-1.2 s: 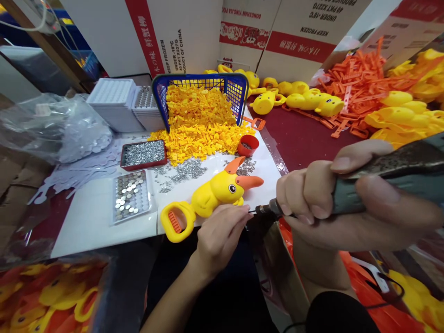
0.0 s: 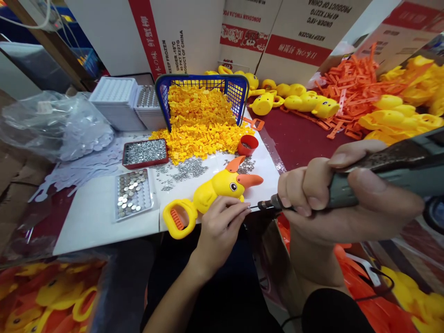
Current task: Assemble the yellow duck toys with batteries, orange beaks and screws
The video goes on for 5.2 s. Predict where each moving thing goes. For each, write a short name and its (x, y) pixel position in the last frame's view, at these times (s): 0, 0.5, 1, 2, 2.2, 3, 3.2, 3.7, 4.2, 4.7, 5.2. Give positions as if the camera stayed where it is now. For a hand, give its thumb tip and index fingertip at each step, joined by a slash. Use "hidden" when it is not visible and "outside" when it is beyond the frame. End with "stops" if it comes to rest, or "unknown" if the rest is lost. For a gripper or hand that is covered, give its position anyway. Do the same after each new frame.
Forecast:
yellow duck toy with orange beak: (212, 191) (212, 191) (212, 191) (200, 198) stops
grey-green electric screwdriver: (371, 178) (371, 184) (385, 186) (345, 121) (334, 121) (315, 137) (306, 141) (301, 146) (303, 129) (332, 105) (333, 110)
left hand: (246, 208)/(253, 207) (245, 208)/(251, 206) (249, 210)/(253, 211) (233, 165)/(239, 164) (232, 168)/(238, 170) (233, 172)/(239, 174) (233, 171)/(239, 172) (232, 170)/(238, 171) (233, 172)/(239, 173) (241, 174)/(241, 174) (242, 175)/(241, 179)
right hand: (349, 168)/(345, 171) (349, 177)/(343, 182) (355, 172)/(360, 175) (286, 129)/(288, 132) (282, 128)/(285, 134) (273, 139)/(277, 140) (269, 135)/(276, 141) (269, 137)/(279, 138) (249, 144)/(258, 145) (282, 112)/(284, 120) (284, 120)/(283, 127)

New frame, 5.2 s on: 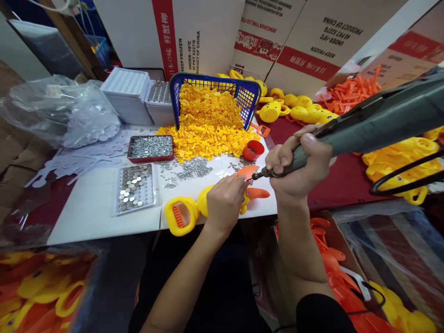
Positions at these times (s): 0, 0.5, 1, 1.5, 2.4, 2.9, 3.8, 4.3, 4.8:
yellow duck toy with orange beak: (205, 198) (205, 198) (205, 198) (205, 198) (202, 200) (202, 201) (199, 205) (209, 197) (219, 192)
grey-green electric screwdriver: (354, 128) (346, 130) (345, 130) (342, 134) (335, 131) (333, 132) (400, 141) (394, 150) (373, 144)
left hand: (249, 181)/(247, 184) (250, 182)/(246, 183) (248, 182)/(246, 184) (249, 181)/(245, 180) (251, 190)/(242, 170) (250, 190)/(242, 170) (249, 201)/(238, 178) (220, 207)/(240, 195) (212, 195)/(218, 178)
right hand: (303, 132)/(300, 139) (294, 133)/(291, 139) (301, 133)/(296, 140) (301, 136)/(299, 141) (281, 132)/(279, 143) (280, 133)/(282, 142) (350, 133)/(357, 147) (342, 169)/(386, 156) (344, 136)/(372, 139)

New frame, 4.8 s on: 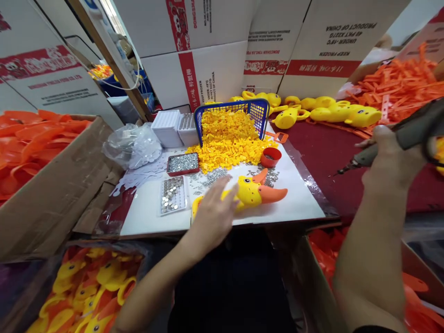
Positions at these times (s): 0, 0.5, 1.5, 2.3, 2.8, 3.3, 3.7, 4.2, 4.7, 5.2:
yellow duck toy with orange beak: (237, 195) (238, 197) (238, 197) (238, 197) (238, 197) (224, 200) stops
grey-green electric screwdriver: (402, 136) (391, 144) (389, 169) (384, 182) (375, 182) (335, 151) (321, 145) (314, 146) (371, 136) (343, 139)
left hand: (232, 198)/(237, 184) (203, 179)/(205, 181) (271, 215)/(272, 217) (272, 218)/(274, 214) (270, 213)/(274, 210) (256, 181)/(264, 178) (258, 184)/(263, 181) (256, 186)/(264, 185) (261, 189)/(265, 188) (267, 192)/(268, 191)
right hand: (366, 132)/(397, 131) (351, 145)/(366, 139) (361, 178)/(354, 169) (361, 173)/(357, 170) (347, 173)/(349, 172) (306, 144)/(307, 149) (294, 145)/(298, 152) (279, 163)/(279, 176) (328, 135)/(326, 143) (312, 139)/(306, 147)

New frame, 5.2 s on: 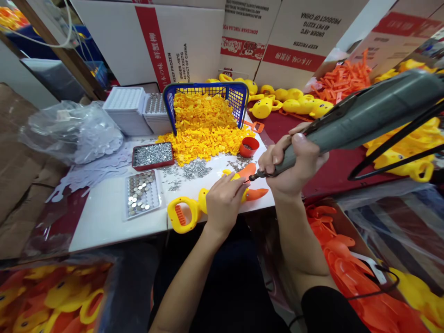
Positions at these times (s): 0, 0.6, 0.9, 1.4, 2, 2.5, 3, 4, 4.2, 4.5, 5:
yellow duck toy with orange beak: (205, 197) (205, 197) (205, 197) (205, 197) (205, 198) (221, 226) (179, 235) (60, 275) (102, 273) (47, 267) (54, 298)
grey-green electric screwdriver: (343, 125) (337, 129) (339, 129) (327, 133) (347, 132) (387, 132) (345, 150) stops
left hand: (248, 182)/(249, 181) (247, 182)/(246, 180) (258, 191)/(242, 167) (254, 191)/(240, 168) (250, 191)/(237, 165) (231, 244)/(217, 204) (147, 216)/(163, 213) (97, 280)/(78, 251) (131, 266)/(118, 242) (52, 279)/(67, 248) (72, 307)/(54, 273)
right hand: (301, 126)/(292, 135) (291, 134)/(289, 139) (301, 126)/(292, 136) (291, 130)/(284, 140) (292, 135)/(292, 138) (320, 157)/(350, 141) (200, 213)/(200, 226) (170, 231)/(155, 258) (165, 231)/(170, 255) (129, 238)/(132, 269) (87, 184)/(91, 182)

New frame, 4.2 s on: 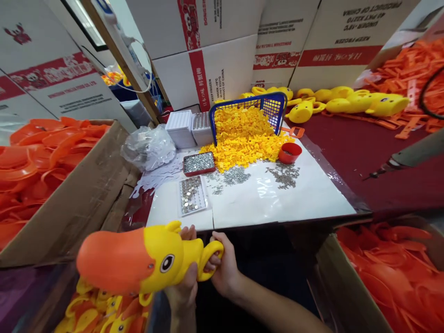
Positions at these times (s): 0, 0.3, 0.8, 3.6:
yellow duck toy with orange beak: (166, 257) (135, 245) (138, 270) (240, 237)
left hand: (192, 254)/(179, 233) (144, 252)/(145, 233) (153, 278)/(138, 251) unknown
right hand: (214, 229)/(217, 253) (189, 230)/(190, 258) (155, 186)/(157, 185) (247, 207)/(242, 212)

